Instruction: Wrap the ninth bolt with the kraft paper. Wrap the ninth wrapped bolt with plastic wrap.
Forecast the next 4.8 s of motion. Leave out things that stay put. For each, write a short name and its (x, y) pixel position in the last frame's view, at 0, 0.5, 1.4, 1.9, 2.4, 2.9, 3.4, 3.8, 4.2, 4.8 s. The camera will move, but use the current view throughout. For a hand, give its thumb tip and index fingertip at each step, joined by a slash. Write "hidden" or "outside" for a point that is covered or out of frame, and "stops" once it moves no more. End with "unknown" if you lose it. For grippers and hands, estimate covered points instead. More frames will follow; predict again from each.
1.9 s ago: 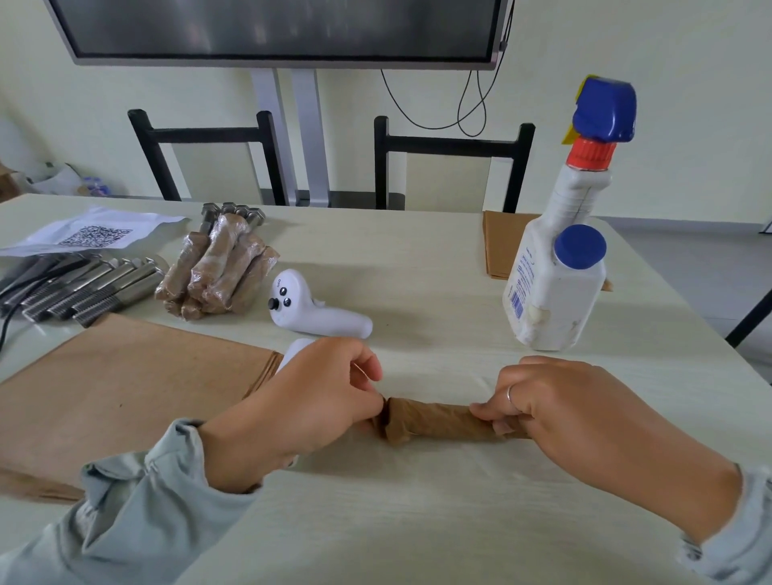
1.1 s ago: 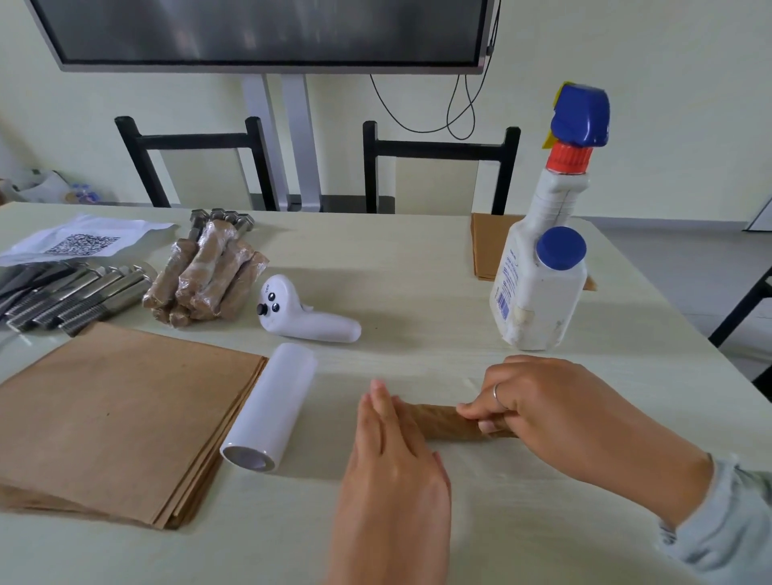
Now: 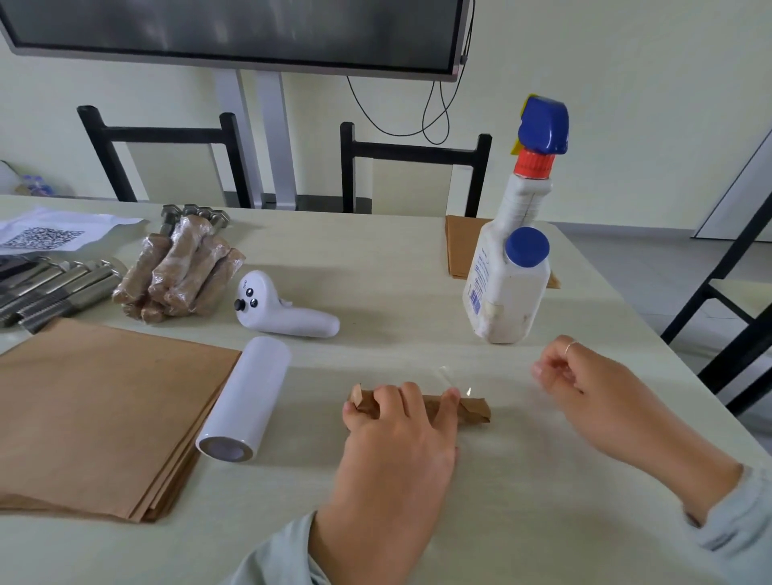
bolt wrapped in kraft paper: (426, 408) (423, 407) (435, 393) (333, 380) (299, 399) (312, 406) (324, 412) (305, 418) (321, 414) (347, 406)
roll of plastic wrap: (245, 399) (245, 399) (245, 399) (245, 399) (245, 399) (197, 393) (266, 386) (330, 363) (404, 325) (422, 337)
left hand: (425, 490)/(416, 422) (425, 458)/(396, 410) (427, 440)/(393, 417) (292, 385)/(293, 383) (206, 356)/(201, 330) (188, 369)/(183, 339) (238, 384)/(168, 298) (267, 407)/(216, 323) (258, 459)/(292, 364) (357, 416)/(355, 351)
right hand: (530, 363)/(538, 378) (404, 354)/(408, 363) (470, 401)/(452, 383) (311, 339)/(292, 321) (242, 374)/(215, 366) (231, 430)/(224, 414) (220, 362)/(239, 374) (254, 319)/(311, 295) (365, 324)/(362, 305) (378, 355)/(360, 338)

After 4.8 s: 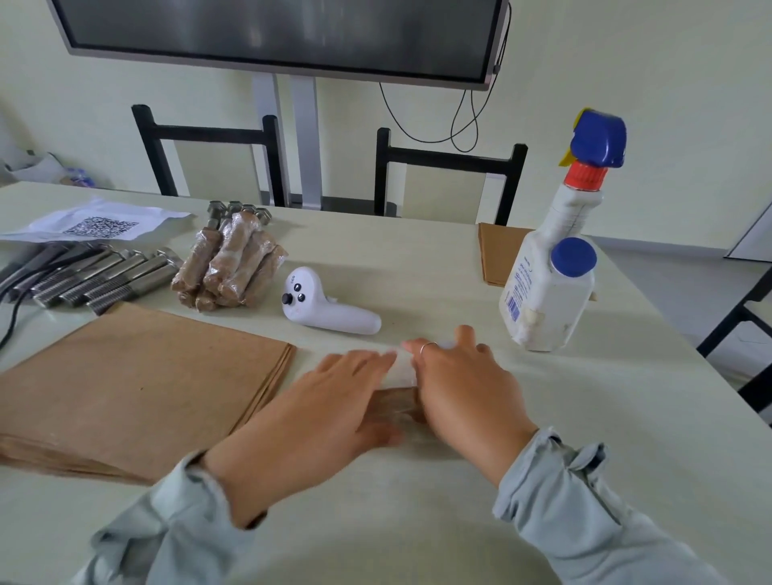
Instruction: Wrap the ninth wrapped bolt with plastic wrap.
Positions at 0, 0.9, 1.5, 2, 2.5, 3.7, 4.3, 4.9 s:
bolt wrapped in kraft paper: (392, 402) (477, 316) (476, 314) (450, 323) (457, 337) (466, 314) (489, 337) (464, 319)
roll of plastic wrap: (470, 339) (513, 366) (512, 354) (484, 360) (481, 365) (510, 333) (511, 343) (496, 349)
left hand: (406, 411)/(402, 349) (496, 319)/(458, 330) (498, 328)/(483, 335) (464, 311)/(453, 348) (470, 298)/(469, 359) (485, 323)/(474, 356) (488, 302)/(491, 383) (477, 314)/(462, 362)
right hand: (422, 354)/(403, 338) (541, 245)/(462, 287) (514, 284)/(480, 273) (492, 287)/(458, 305) (481, 306)/(444, 305) (491, 284)/(483, 263) (504, 323)/(474, 298) (496, 282)/(466, 310)

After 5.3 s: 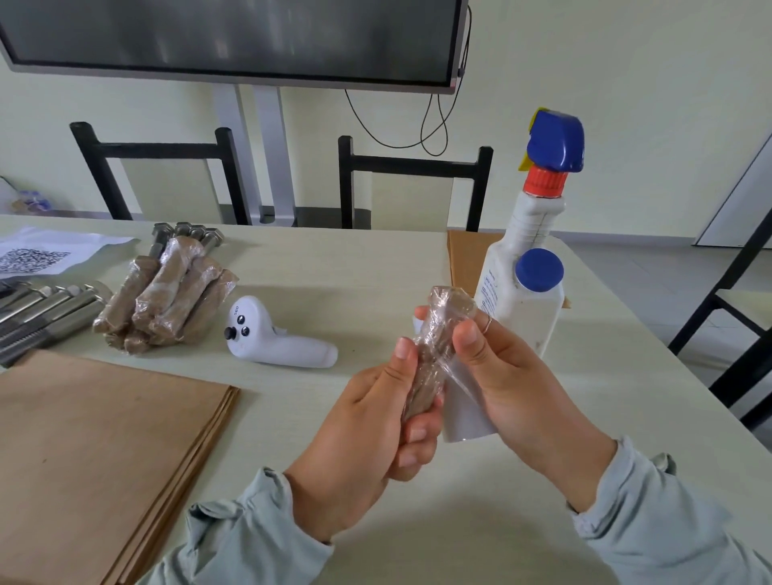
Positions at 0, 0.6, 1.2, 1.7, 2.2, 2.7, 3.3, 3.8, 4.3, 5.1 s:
bolt wrapped in kraft paper: (431, 356) (432, 379) (410, 384) (410, 384) (415, 398) (404, 401) (410, 392) (416, 398) (416, 387) (404, 386)
roll of plastic wrap: (462, 386) (472, 376) (446, 371) (451, 339) (445, 349) (436, 378) (437, 343) (440, 346) (443, 349) (443, 374)
left hand: (409, 327)/(440, 405) (447, 358)/(428, 319) (402, 331)/(414, 347) (374, 322)/(400, 343) (371, 322)/(419, 338) (396, 342)/(408, 354) (397, 339)/(419, 339) (423, 368)/(431, 342) (411, 357)/(426, 345) (408, 357)/(415, 359)
right hand: (450, 328)/(407, 333) (416, 342)/(418, 324) (439, 328)/(447, 276) (438, 333)/(438, 287) (423, 341)/(428, 311) (431, 332)/(431, 318) (414, 337)/(425, 305) (423, 344)/(428, 307) (426, 338)/(428, 309) (430, 335)/(425, 308)

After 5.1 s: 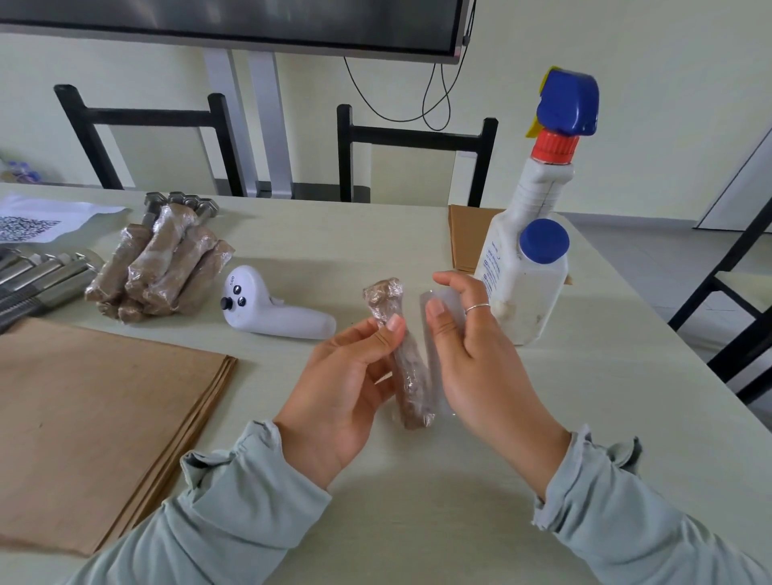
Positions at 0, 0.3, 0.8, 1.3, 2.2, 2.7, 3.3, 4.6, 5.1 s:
bolt wrapped in kraft paper: (404, 355) (407, 351) (414, 346) (419, 337) (418, 351) (393, 339) (405, 339) (416, 335) (422, 343)
roll of plastic wrap: (444, 344) (438, 318) (449, 318) (450, 327) (447, 333) (445, 337) (449, 329) (453, 321) (451, 321)
left hand: (408, 326)/(415, 328) (407, 325)/(418, 325) (432, 339)/(443, 309) (434, 362)/(447, 323) (432, 342)/(443, 347) (405, 324)/(418, 332) (403, 323)/(434, 325) (419, 341)/(439, 319) (440, 343)/(446, 325)
right hand: (431, 304)/(426, 277) (420, 310)/(421, 272) (426, 301)/(446, 260) (438, 294)/(436, 278) unknown

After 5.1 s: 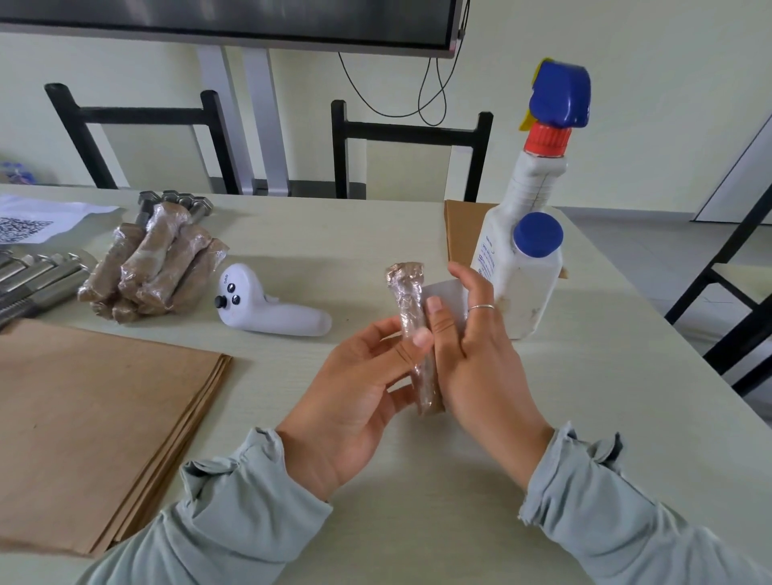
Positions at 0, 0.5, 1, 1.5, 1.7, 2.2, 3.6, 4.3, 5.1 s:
bolt wrapped in kraft paper: (416, 338) (407, 343) (402, 337) (387, 343) (383, 341) (389, 342) (368, 340) (354, 343) (347, 333)
roll of plastic wrap: (445, 316) (436, 321) (437, 343) (429, 352) (427, 352) (432, 351) (431, 352) (410, 359) (414, 355)
left hand: (433, 338)/(440, 320) (420, 343)/(438, 324) (411, 333)/(430, 309) (420, 325)/(405, 313) (414, 327)/(405, 313) (419, 320)/(420, 306) (362, 307)/(385, 316) (344, 293)/(377, 299) (326, 274)/(372, 290)
right hand: (431, 300)/(443, 259) (422, 307)/(431, 262) (436, 297)/(429, 271) (410, 314)/(422, 274) (406, 315)/(420, 278) (405, 312)/(429, 258) (417, 301)/(420, 276) (411, 310)/(412, 293) (420, 306)/(418, 291)

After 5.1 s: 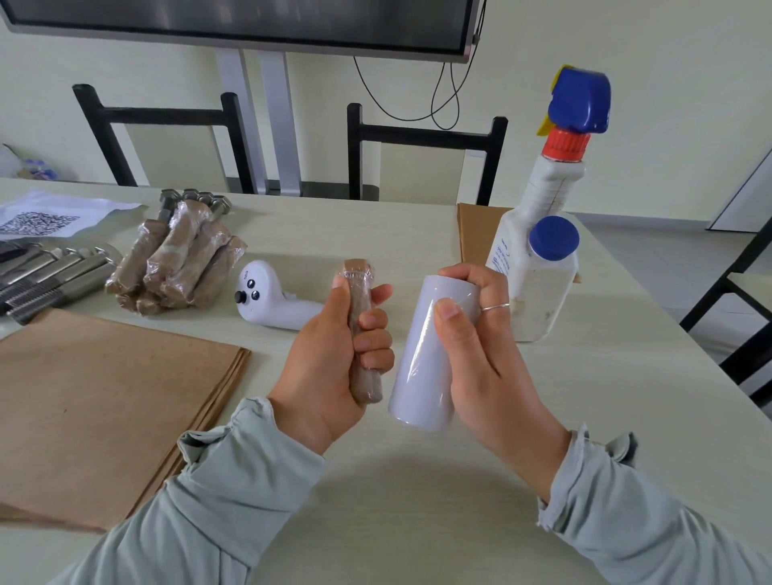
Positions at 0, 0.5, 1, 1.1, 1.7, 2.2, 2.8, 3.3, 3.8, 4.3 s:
bolt wrapped in kraft paper: (363, 330) (365, 337) (392, 377) (395, 382) (425, 401) (427, 361) (410, 341) (113, 180) (146, 243) (136, 247)
roll of plastic wrap: (432, 352) (488, 297) (469, 316) (471, 316) (464, 318) stops
left hand: (345, 272)/(389, 289) (355, 268)/(385, 309) (427, 307)/(419, 366) (429, 312)/(424, 376) (481, 446)/(418, 443) (427, 361)/(407, 372) (431, 350)/(423, 350) (133, 171)/(101, 202) (154, 218)/(159, 246) (109, 235)/(132, 258)
right hand: (438, 305)/(437, 290) (466, 275)/(491, 253) (444, 308)/(466, 277) (456, 311)/(471, 278) (456, 315)/(466, 367) (459, 294)/(478, 346) (484, 293)/(469, 265) (436, 318)/(423, 291) (436, 310)/(431, 266) (445, 316)/(437, 279)

